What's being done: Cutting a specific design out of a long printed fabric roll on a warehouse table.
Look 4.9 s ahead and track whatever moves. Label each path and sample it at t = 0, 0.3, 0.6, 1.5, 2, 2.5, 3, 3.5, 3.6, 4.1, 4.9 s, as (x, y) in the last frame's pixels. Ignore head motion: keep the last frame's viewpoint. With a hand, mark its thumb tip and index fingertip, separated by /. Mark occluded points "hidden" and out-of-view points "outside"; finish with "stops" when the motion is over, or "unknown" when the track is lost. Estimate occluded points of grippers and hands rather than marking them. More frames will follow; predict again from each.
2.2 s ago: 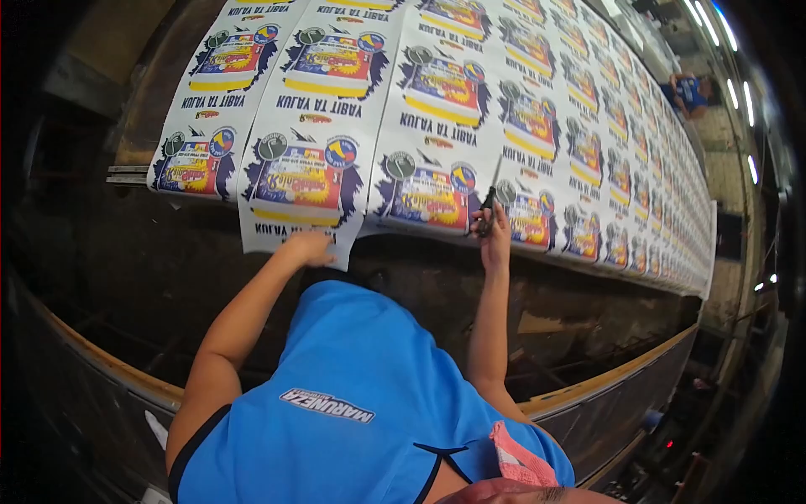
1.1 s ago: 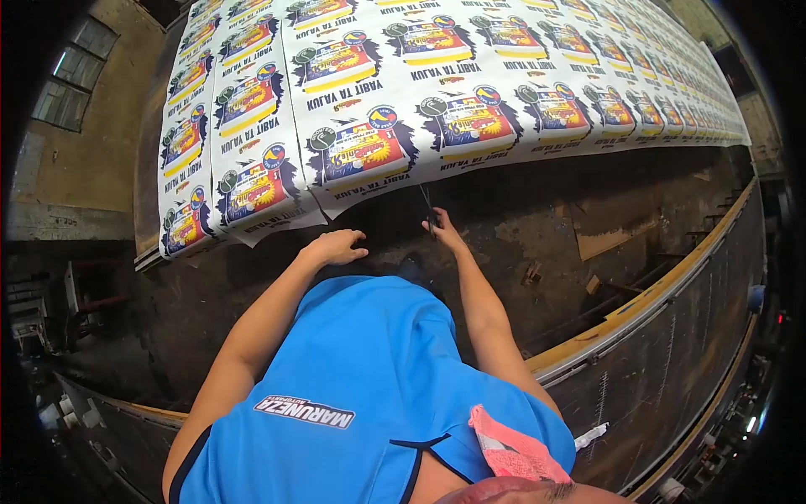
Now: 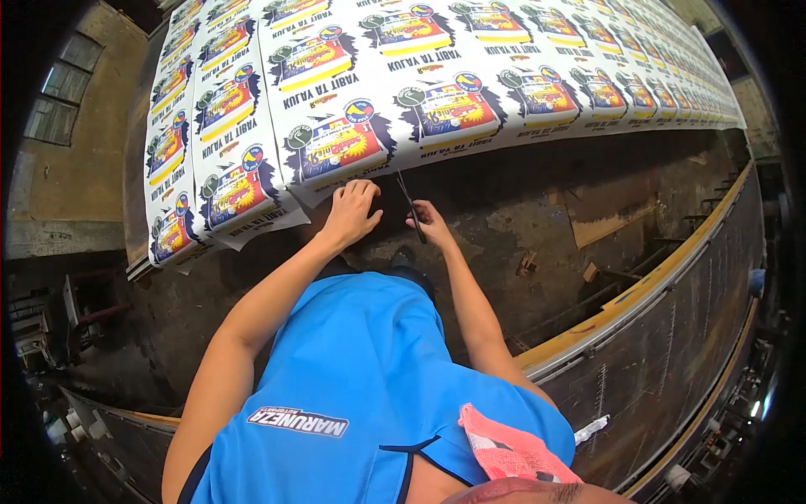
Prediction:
black-handled scissors: (412, 207) (420, 210) (412, 195) (437, 214) (436, 210) (407, 136) (371, 61) (346, 7) (344, 1) (394, 48) (526, 140)
long white printed fabric sheet: (397, 82) (397, 82) (397, 82) (400, 113) (413, 103) (399, 82) (364, 44) (340, 56) (339, 58) (406, 42) (533, 40)
left hand: (379, 213)/(376, 197) (386, 221)/(383, 209) (377, 219)/(373, 207) (407, 208)/(401, 185) (405, 215)/(405, 206) (399, 216)/(393, 210) (397, 214)/(388, 212) (413, 215)/(401, 218) (415, 217)/(405, 221) (402, 208)/(389, 208) (516, 136)/(517, 139)
right hand: (407, 222)/(413, 203) (411, 223)/(422, 203) (407, 211)/(416, 190) (434, 227)/(435, 215) (438, 218)/(433, 204) (408, 135)/(404, 123) (371, 55)/(367, 49) (345, 3)/(340, 5) outside (402, 50)/(394, 47) (557, 170)/(553, 157)

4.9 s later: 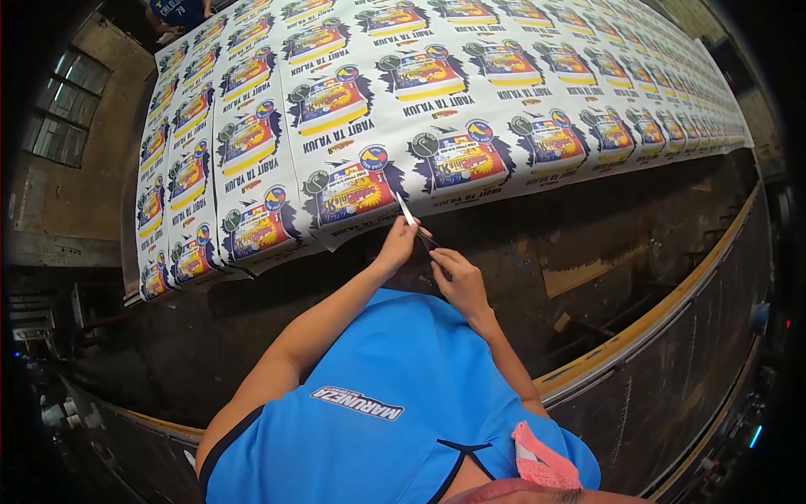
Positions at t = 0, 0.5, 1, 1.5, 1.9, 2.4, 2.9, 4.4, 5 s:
black-handled scissors: (417, 228) (414, 231) (448, 283) (445, 265) (437, 239) (406, 159) (382, 72) (576, 233) (561, 235)
long white printed fabric sheet: (409, 113) (409, 113) (404, 147) (420, 163) (420, 163) (400, 135) (368, 108) (486, 114) (526, 133)
left hand: (414, 220)/(419, 221) (410, 211)/(420, 228) (374, 236)/(387, 233) (384, 257)/(388, 254) (383, 261)/(387, 258) (381, 271)/(382, 267) (388, 283)/(389, 287) (472, 219)/(474, 217) (494, 225)/(493, 229)
right hand: (440, 265)/(437, 250) (422, 263)/(421, 245) (449, 302)/(445, 290) (444, 275)/(438, 272) (434, 250)/(434, 232) (399, 162)/(401, 150) (375, 70)/(376, 64) (580, 239)/(571, 235) (564, 251)/(555, 237)

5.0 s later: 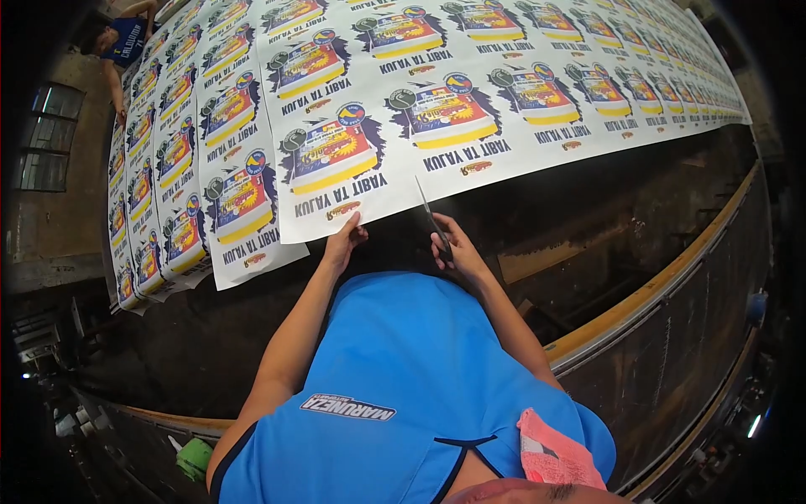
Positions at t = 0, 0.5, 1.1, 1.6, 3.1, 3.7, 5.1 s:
black-handled scissors: (432, 219) (418, 185) (369, 85) (349, 22) (526, 195) (511, 198) (505, 120)
long white printed fabric sheet: (397, 107) (393, 112) (377, 96) (361, 89) (472, 76) (472, 76) (493, 83)
left hand: (356, 214)/(359, 218) (359, 218)/(360, 222) (358, 235)/(357, 233) (345, 254)/(347, 257) (722, 150)/(734, 140) (533, 166)/(546, 158) (495, 168)/(512, 144)
right hand: (432, 239)/(428, 221) (414, 186)/(411, 168) (363, 83)/(365, 75) (344, 24)/(343, 19) (533, 209)/(529, 193) (510, 213)/(511, 194) (504, 116)/(497, 105)

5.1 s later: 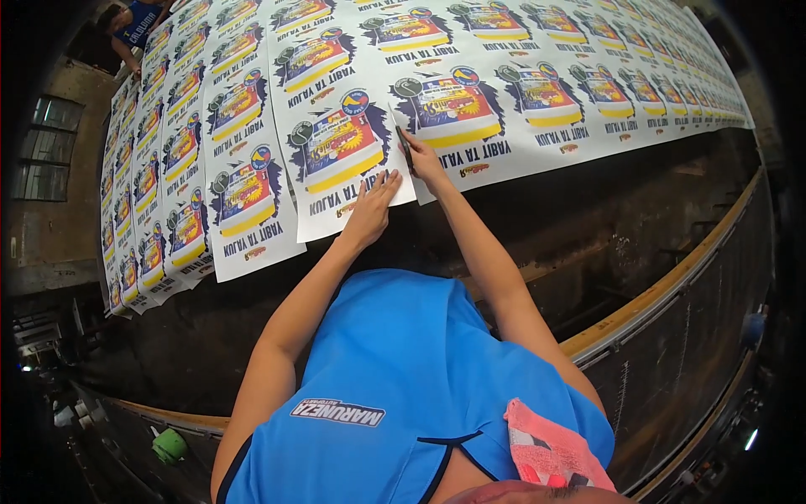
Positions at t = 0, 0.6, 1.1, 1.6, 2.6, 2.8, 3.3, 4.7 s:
black-handled scissors: (404, 146) (372, 66) (354, 12) (441, 68) (531, 179) (543, 174) (533, 149) outside
long white printed fabric sheet: (390, 107) (353, 80) (338, 94) (399, 79) (485, 77) (491, 88) (485, 97) (435, 68)
left hand: (381, 204)/(399, 176) (373, 210)/(398, 184) (385, 215)/(407, 195) (400, 190)/(402, 177) (506, 169)/(511, 137) (498, 156)/(513, 137) (499, 162)/(516, 143) (515, 150)/(521, 156)
right hand: (401, 143)/(397, 130) (368, 60)/(364, 53) (351, 8)/(347, 7) (446, 72)/(438, 64) (538, 189)/(526, 177) (547, 183)/(536, 170) (536, 150)/(527, 135) outside

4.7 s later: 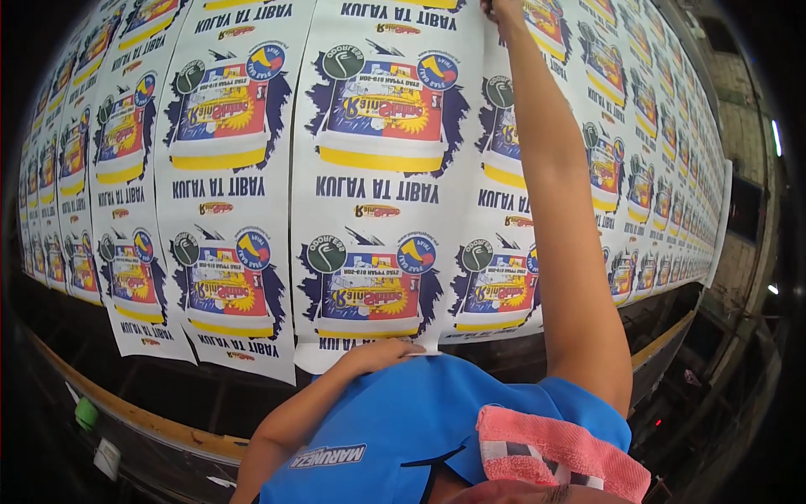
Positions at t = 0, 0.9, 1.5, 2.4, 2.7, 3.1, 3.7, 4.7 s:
black-handled scissors: (489, 5) (514, 343) (505, 343) (535, 272) (547, 200) (546, 87) (556, 71) (587, 321)
long white printed fabric sheet: (384, 170) (510, 253) (521, 252) (545, 249) (554, 226) (521, 177) (489, 181) (587, 222)
left hand: (416, 363)/(422, 353) (421, 335)/(429, 309) (493, 342)/(520, 323) (509, 351)/(515, 337) (519, 347)/(519, 339) (515, 338)/(513, 335) (524, 335)/(516, 329) (553, 318)/(544, 309)
right hand: outside (510, 355)/(512, 338) (504, 354)/(502, 335) (533, 275)/(537, 256) (546, 200)/(547, 181) (546, 85)/(544, 72) (566, 76)/(559, 64) (584, 326)/(588, 316)

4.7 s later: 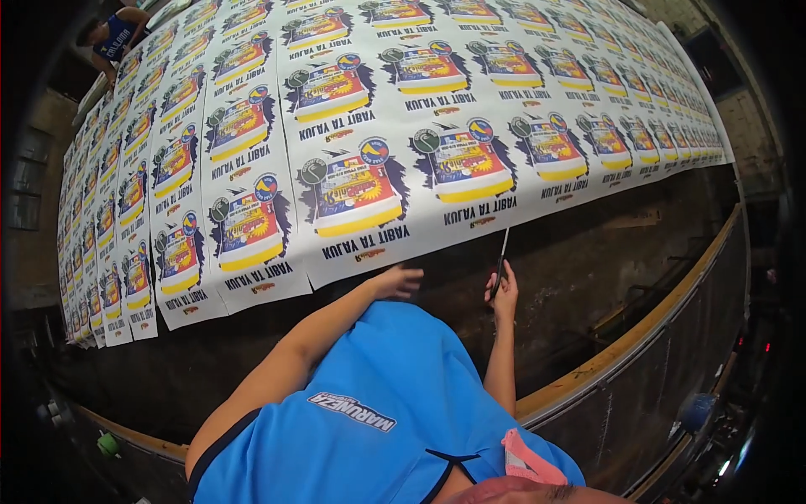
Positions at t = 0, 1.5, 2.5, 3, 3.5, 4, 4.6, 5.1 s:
black-handled scissors: (500, 266) (424, 220) (373, 55) (367, 33) (471, 117) (564, 231) (530, 239) (535, 239)
long white printed fabric sheet: (384, 139) (390, 158) (350, 148) (343, 161) (390, 127) (446, 120) (446, 120) (462, 128)
left hand: (418, 271)/(418, 268) (399, 265)/(402, 279) (405, 289)/(408, 296) (408, 288)/(409, 297) (399, 279)/(405, 278) (385, 273)/(387, 266) (458, 270)/(444, 279) (511, 236)/(513, 201)
right hand: (492, 272)/(504, 258) (421, 219)/(419, 201) (370, 52)/(368, 47) (368, 15)/(365, 22) (510, 121)/(506, 109) (566, 240)/(563, 232) (533, 248)/(524, 235) (540, 246)/(527, 238)

